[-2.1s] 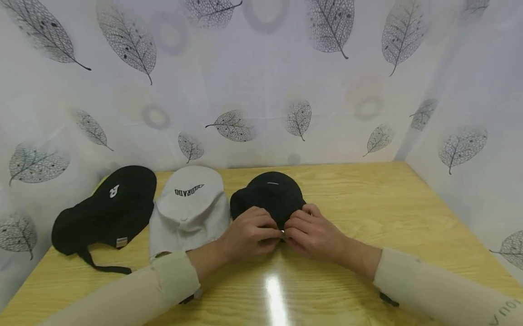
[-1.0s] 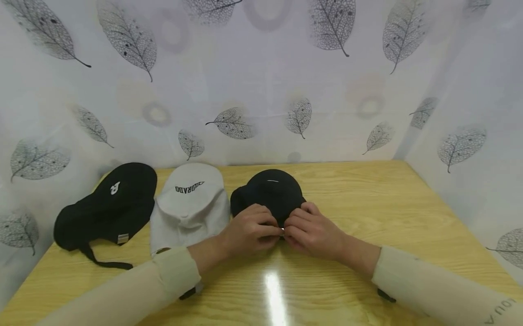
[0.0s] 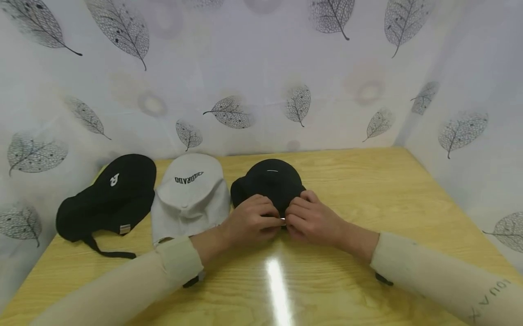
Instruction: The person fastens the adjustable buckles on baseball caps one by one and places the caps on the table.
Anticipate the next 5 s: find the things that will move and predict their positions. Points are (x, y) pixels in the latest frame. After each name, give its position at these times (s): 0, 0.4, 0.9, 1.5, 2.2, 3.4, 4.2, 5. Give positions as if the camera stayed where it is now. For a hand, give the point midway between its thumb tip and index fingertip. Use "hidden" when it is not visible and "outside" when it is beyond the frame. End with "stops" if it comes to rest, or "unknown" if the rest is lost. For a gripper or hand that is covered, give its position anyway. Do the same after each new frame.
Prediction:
left hand: (282, 225) (282, 225) (281, 225) (281, 224) (279, 223) (279, 221) (286, 221) (274, 217)

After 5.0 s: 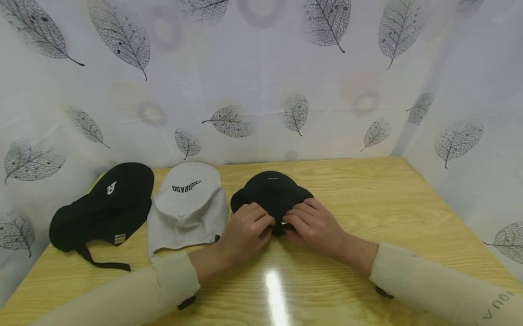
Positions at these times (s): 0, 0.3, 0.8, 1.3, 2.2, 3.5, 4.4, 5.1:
black cap with thin white lettering: (272, 201) (272, 201) (272, 200) (273, 199) (274, 202) (297, 200) (312, 199) (351, 188)
left hand: (272, 225) (271, 225) (270, 224) (274, 233) (248, 233) (222, 237) (202, 250) (178, 222)
right hand: (286, 222) (285, 222) (284, 224) (280, 223) (276, 229) (308, 221) (331, 220) (371, 213)

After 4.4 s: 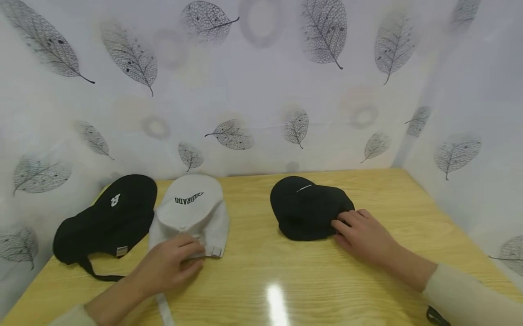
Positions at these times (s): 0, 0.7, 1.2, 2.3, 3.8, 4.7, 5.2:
black cap with thin white lettering: (312, 209) (351, 199) (381, 197) (408, 197) stops
white Colorado cap: (190, 218) (190, 218) (190, 218) (192, 218) (241, 217) (267, 212) (267, 212)
left hand: (203, 261) (180, 232) (183, 230) (186, 234) (236, 234) (263, 229) (258, 232)
right hand: (332, 230) (373, 224) (398, 224) (400, 226) (321, 230) (289, 254) (292, 253)

